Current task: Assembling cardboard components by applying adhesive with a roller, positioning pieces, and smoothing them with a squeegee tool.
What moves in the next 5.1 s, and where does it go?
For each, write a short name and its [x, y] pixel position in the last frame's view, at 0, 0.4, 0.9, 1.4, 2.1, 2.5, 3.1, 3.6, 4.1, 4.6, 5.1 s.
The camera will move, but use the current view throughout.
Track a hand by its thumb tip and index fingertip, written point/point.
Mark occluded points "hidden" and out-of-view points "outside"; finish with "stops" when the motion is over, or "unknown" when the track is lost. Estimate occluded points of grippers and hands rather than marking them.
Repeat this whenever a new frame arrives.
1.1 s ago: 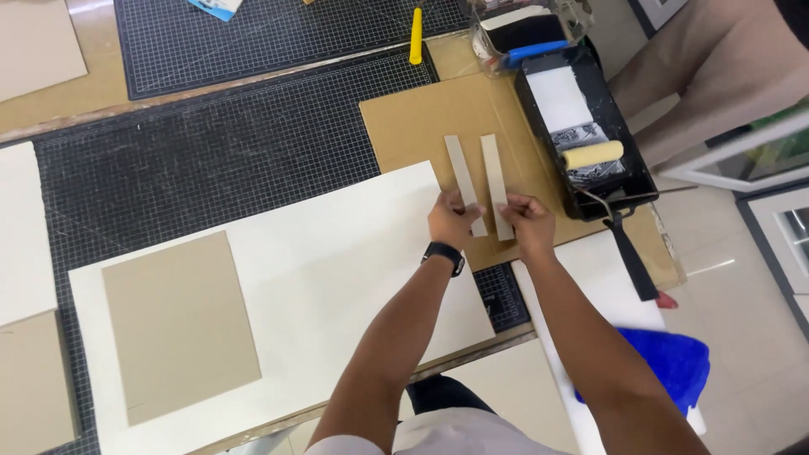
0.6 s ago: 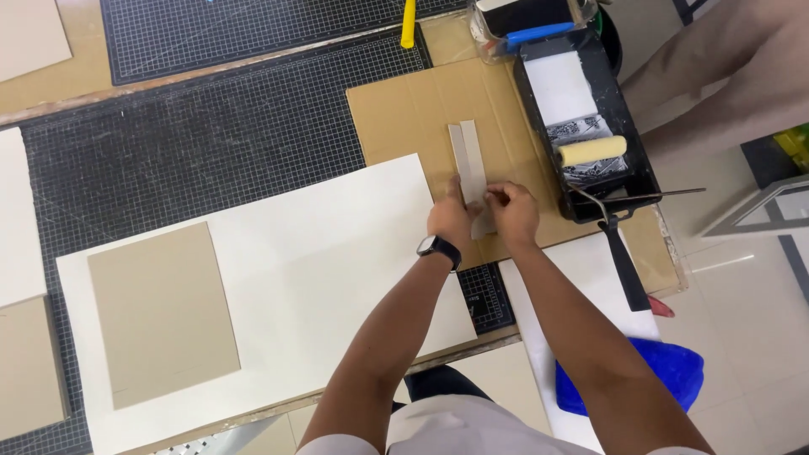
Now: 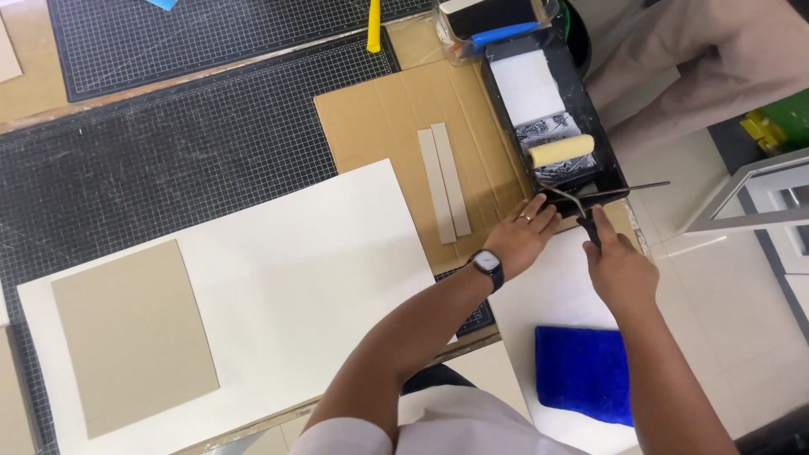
paint roller with black handle: [579, 203] [568, 148] [594, 193] [578, 158] [583, 166] [475, 198] [458, 209] [460, 200] [455, 180] [467, 233] [477, 278]
left hand: [548, 239]/[558, 219] [539, 234]/[558, 215] [451, 245]/[460, 210] [449, 234]/[458, 206] [460, 246]/[463, 219] [466, 255]/[464, 227] [471, 270]/[468, 237] [472, 274]/[469, 241] [472, 273]/[467, 241] [461, 302]/[461, 268] [461, 301]/[460, 271]
right hand: [591, 246]/[599, 210] [578, 176]/[584, 149] [624, 224]/[620, 198] [595, 186]/[594, 166] [610, 192]/[607, 172] [510, 252]/[501, 217] [476, 249]/[471, 225] [479, 235]/[475, 219] [470, 210]/[472, 203] [487, 275]/[484, 251] [500, 328]/[500, 299]

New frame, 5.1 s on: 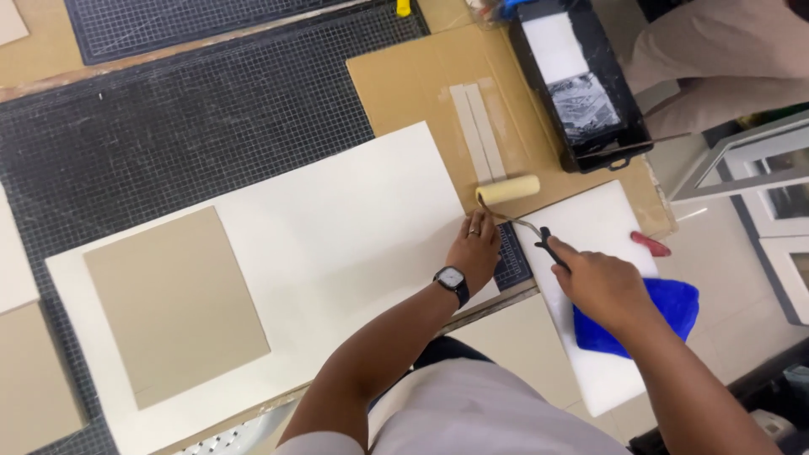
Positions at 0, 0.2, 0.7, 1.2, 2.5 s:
paint roller with black handle: [530, 226] [526, 216] [493, 119] [525, 206] [532, 225]
left hand: [500, 258]/[496, 229] [499, 258]/[495, 230] [498, 257]/[493, 232] [498, 257]/[494, 233] [487, 250]/[494, 245]
right hand: [558, 269]/[551, 245] [552, 259]/[546, 236] [507, 149]/[502, 140] [549, 244]/[542, 221] [557, 269]/[551, 238]

